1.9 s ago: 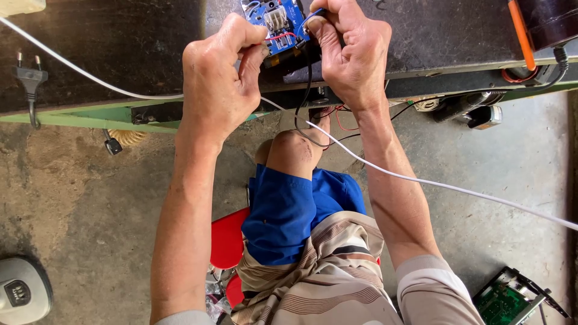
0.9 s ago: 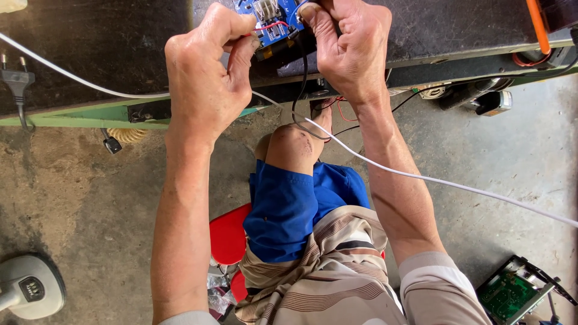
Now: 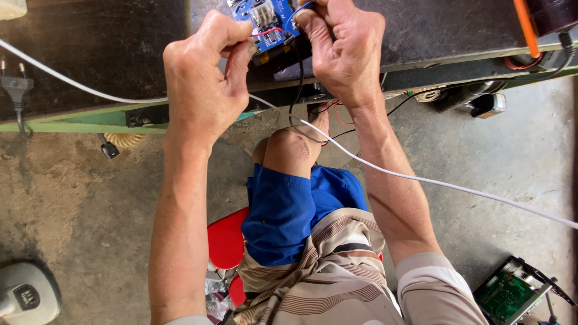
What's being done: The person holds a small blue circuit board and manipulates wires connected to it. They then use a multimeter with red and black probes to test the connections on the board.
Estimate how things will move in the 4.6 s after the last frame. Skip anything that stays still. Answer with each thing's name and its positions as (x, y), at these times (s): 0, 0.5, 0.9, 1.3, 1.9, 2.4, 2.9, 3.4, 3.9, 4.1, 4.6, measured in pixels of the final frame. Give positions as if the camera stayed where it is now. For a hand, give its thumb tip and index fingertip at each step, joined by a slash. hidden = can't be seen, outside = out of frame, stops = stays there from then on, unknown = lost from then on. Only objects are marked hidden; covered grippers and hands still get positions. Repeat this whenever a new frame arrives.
small blue circuit board with wires: (266, 22) (266, 17) (264, 19) (264, 20) (269, 34) (269, 34) (270, 34) (263, 24) (258, 22) (260, 22) (263, 15)
left hand: (247, 39)/(248, 40) (247, 44)/(246, 41) (248, 41)/(249, 39) (247, 39)/(248, 39) (240, 44)/(243, 54) (237, 44)/(242, 55) (240, 40)/(246, 50) (241, 40)/(243, 44) (243, 43)/(243, 45) (243, 42)/(242, 47) (247, 43)/(249, 40)
right hand: (304, 11)/(301, 2) (300, 13)/(300, 4) (302, 10)/(301, 8) (303, 10)/(301, 4) (308, 6)/(313, 41) (310, 10)/(308, 37) (309, 7)/(319, 43) (303, 9)/(298, 5) stops

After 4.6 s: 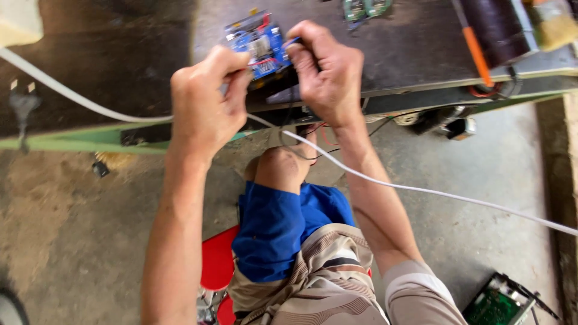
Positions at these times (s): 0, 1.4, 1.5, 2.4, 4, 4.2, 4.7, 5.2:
small blue circuit board with wires: (260, 48) (268, 47) (268, 47) (269, 49) (268, 65) (257, 58) (252, 54) (251, 52)
left hand: (246, 70)/(248, 68) (246, 66)/(249, 63) (245, 67)/(247, 64) (249, 68)/(247, 65) (246, 73)/(249, 81) (244, 70)/(242, 69) (242, 71)/(243, 63) (243, 70)/(248, 61)

